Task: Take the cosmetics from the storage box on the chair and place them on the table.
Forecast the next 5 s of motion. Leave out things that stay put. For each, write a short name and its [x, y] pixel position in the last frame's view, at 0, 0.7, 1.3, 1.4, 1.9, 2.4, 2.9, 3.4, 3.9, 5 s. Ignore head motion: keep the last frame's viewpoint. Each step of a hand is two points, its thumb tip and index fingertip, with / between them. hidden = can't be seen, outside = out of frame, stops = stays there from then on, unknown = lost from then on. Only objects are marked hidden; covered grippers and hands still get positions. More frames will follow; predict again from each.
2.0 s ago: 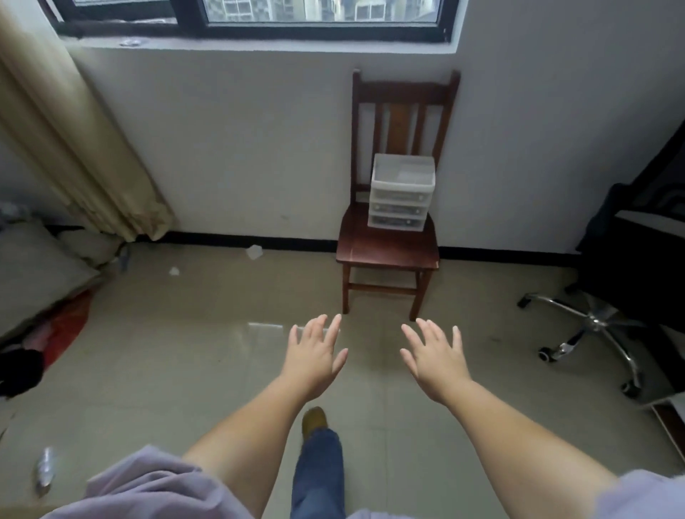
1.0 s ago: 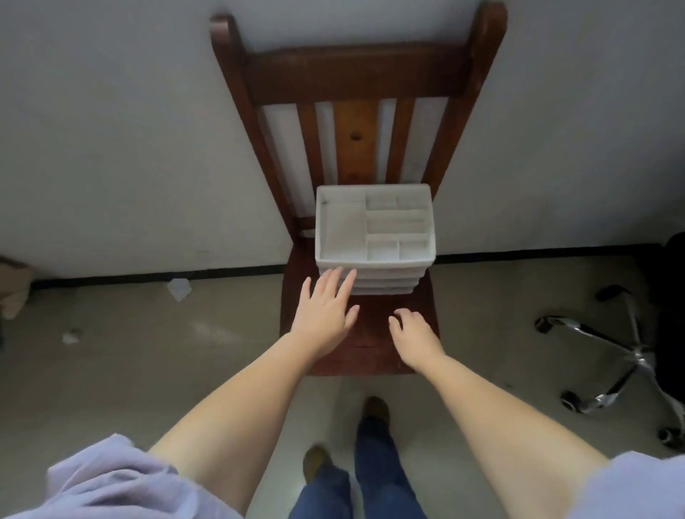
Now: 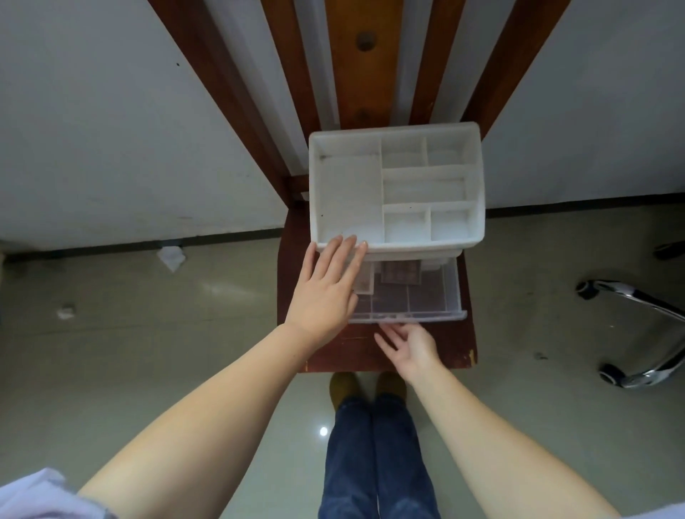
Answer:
clear plastic drawer (middle tier): [407, 291] [390, 299] [390, 299] [390, 299] [388, 263] [382, 268] stops
clear pale eyeshadow palette: [365, 278] [365, 285] [367, 359] [367, 355] [370, 304] [276, 353] outside hidden hidden hidden
dark brown eyeshadow palette: [400, 272] [400, 278] [405, 360] [407, 354] [403, 288] [333, 340] outside outside hidden hidden
left hand: [350, 287]/[360, 243] [350, 294]/[372, 250] [369, 371]/[369, 331] [369, 368]/[365, 326] [375, 317]/[368, 258] [286, 366]/[260, 310] outside outside unknown
right hand: [396, 333]/[391, 317] [397, 297]/[393, 253] [406, 370]/[404, 336] [404, 367]/[410, 331] [397, 302]/[404, 259] [347, 360]/[343, 324] outside outside unknown

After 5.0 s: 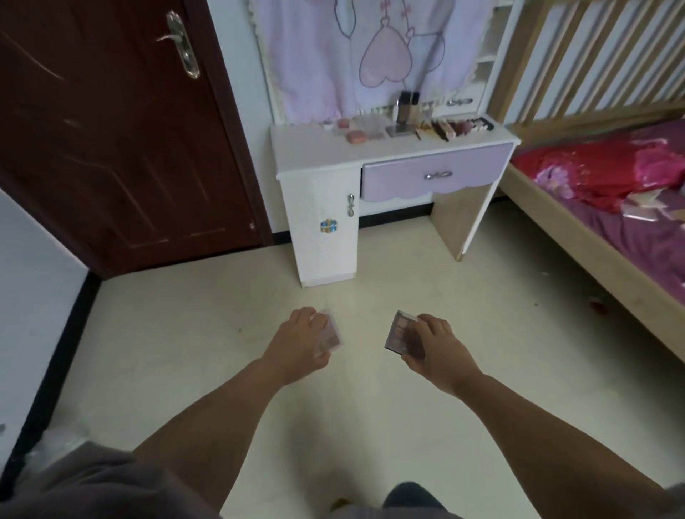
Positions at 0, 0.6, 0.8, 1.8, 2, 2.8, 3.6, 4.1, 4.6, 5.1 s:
clear pale eyeshadow palette: [326, 332] [363, 181] [368, 163] [384, 142] [382, 137] [382, 137] hidden hidden hidden hidden
dark brown eyeshadow palette: [405, 335] [406, 183] [405, 163] [404, 141] [404, 137] [404, 137] hidden hidden hidden hidden
left hand: [328, 350]/[322, 319] [362, 195]/[355, 182] [367, 177]/[361, 166] [385, 154]/[380, 145] [391, 136]/[385, 132] [471, 172]/[493, 160] [448, 513]/outside outside unknown
right hand: [404, 356]/[410, 323] [407, 197]/[409, 181] [407, 176]/[409, 162] [407, 149]/[401, 142] [412, 133]/[411, 132] [482, 190]/[507, 191] outside outside unknown

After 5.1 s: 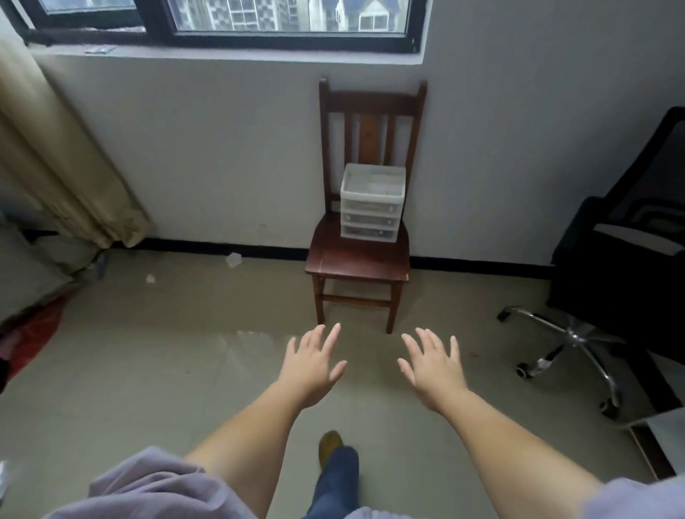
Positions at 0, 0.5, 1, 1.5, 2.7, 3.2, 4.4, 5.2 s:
left hand: [343, 356]/[334, 320] [347, 235]/[343, 215] [351, 208]/[358, 192] [342, 210]/[354, 197] [359, 251]/[362, 235] [357, 248]/[356, 240] [354, 255]/[363, 246] [351, 247]/[357, 237]
right hand: [400, 355]/[406, 330] [381, 245]/[386, 235] [374, 239]/[370, 239] [372, 236]/[370, 235] [371, 249]/[378, 238] [380, 225]/[387, 226] [373, 247]/[376, 248] [371, 239]/[377, 230]

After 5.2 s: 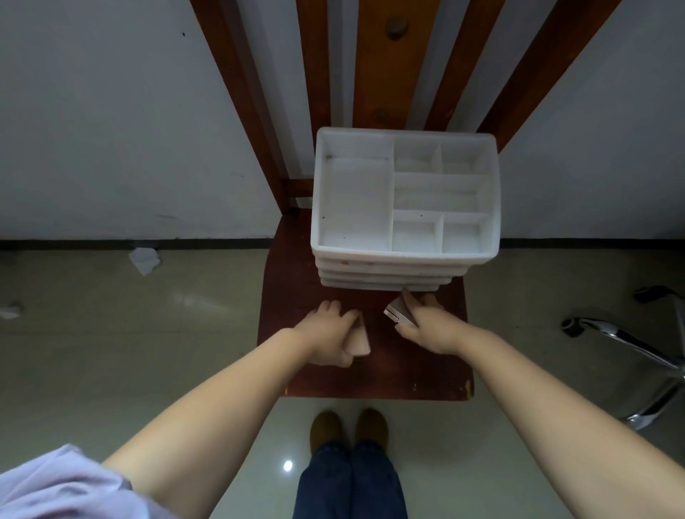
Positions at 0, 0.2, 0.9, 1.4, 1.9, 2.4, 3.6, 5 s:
pink square four-pan palette: [358, 336] [335, 356] hidden hidden hidden hidden hidden hidden
silver square mirrored compact: [399, 312] [386, 331] outside hidden hidden hidden hidden hidden
left hand: [351, 356]/[358, 308] [332, 381]/[331, 323] outside unknown
right hand: [392, 325]/[401, 282] [385, 346]/[385, 300] outside unknown

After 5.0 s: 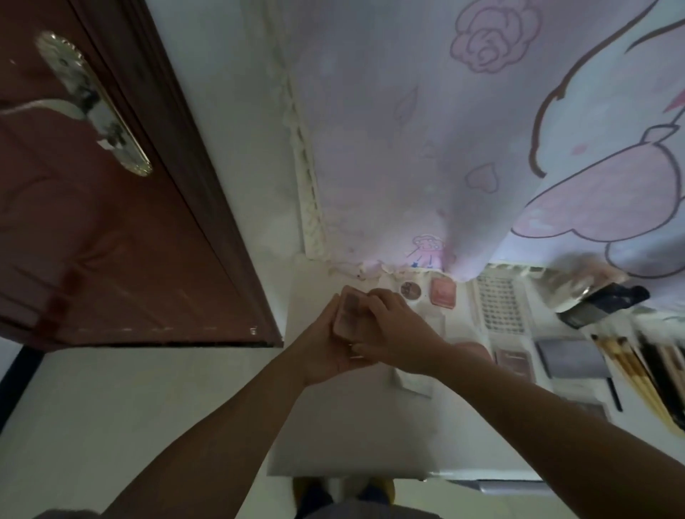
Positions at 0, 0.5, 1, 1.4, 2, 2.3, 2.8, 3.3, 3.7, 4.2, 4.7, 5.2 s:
pink square four-pan palette: [352, 315] [366, 325] [326, 288] [318, 286] stops
silver square mirrored compact: [414, 382] [414, 382] [414, 382] [414, 382] [411, 374] [403, 370] [388, 331] [355, 331] [352, 336] [319, 354] [306, 336] [309, 333]
left hand: [341, 296]/[377, 312] [349, 302]/[388, 324] [308, 291]/[316, 291] [294, 290]/[307, 290] [357, 341]/[368, 341] [389, 366]/[400, 362] [373, 314]/[398, 320] [342, 309]/[371, 314] [343, 313]/[377, 327] [300, 352]/[317, 352] [285, 341]/[294, 348] [334, 340]/[342, 334]
right hand: [352, 348]/[353, 295] [394, 279]/[384, 287] [342, 266]/[335, 265] [335, 269]/[330, 271] [402, 359]/[403, 349] [405, 386]/[410, 365] [370, 349]/[379, 330] [335, 343]/[345, 321] [340, 313]/[344, 309] [335, 324]/[334, 332] [326, 315]/[328, 325] [406, 321]/[403, 321]

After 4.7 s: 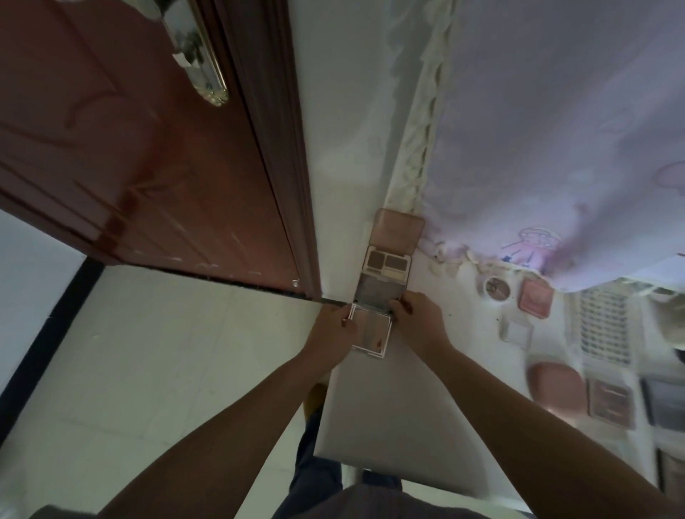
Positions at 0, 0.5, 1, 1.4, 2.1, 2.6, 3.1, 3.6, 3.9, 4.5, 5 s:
round pink powder compact: [557, 388] [557, 388] [544, 383] [508, 367] [372, 397] [364, 397] [365, 385] stops
small round eyeshadow pot: [497, 289] [497, 289] [497, 289] [497, 289] [497, 289] [497, 289] [497, 289] [488, 286] [503, 302] [493, 316] [460, 273]
left hand: [346, 321]/[356, 332] [407, 336]/[418, 331] [523, 383]/[527, 381] [490, 342]/[520, 357] [344, 397]/[356, 384] [337, 385]/[339, 372] [486, 349]/[493, 330] [491, 318]/[473, 287] [519, 316]/[493, 281] [509, 345]/[484, 315] [474, 279]/[457, 278]
right hand: [394, 300]/[395, 312] [490, 327]/[484, 324] [541, 409]/[534, 361] [500, 396]/[498, 345] [393, 361]/[388, 359] [382, 367]/[384, 361] [534, 345]/[524, 339] [481, 283]/[493, 276] [501, 281]/[501, 304] [503, 330]/[491, 303] [483, 270]/[489, 257]

